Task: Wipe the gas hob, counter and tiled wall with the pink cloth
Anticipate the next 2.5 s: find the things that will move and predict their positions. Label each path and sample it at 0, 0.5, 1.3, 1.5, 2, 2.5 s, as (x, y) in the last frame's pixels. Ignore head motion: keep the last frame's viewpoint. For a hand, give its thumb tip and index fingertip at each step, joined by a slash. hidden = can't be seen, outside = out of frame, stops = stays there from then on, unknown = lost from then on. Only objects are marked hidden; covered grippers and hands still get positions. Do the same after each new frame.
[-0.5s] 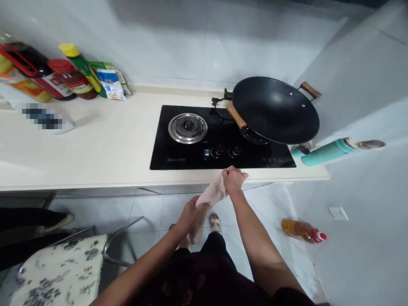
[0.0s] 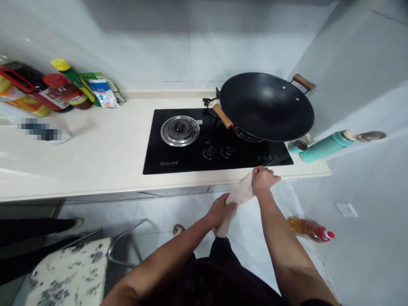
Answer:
pink cloth: (240, 194) (189, 199) (135, 213) (134, 213) (182, 198) (234, 192)
left hand: (235, 204)/(234, 197) (176, 214)/(180, 208) (130, 226)/(136, 223) (130, 226)/(137, 223) (179, 208)/(181, 208) (228, 201)/(227, 197)
right hand: (256, 169)/(255, 172) (209, 174)/(208, 178) unknown

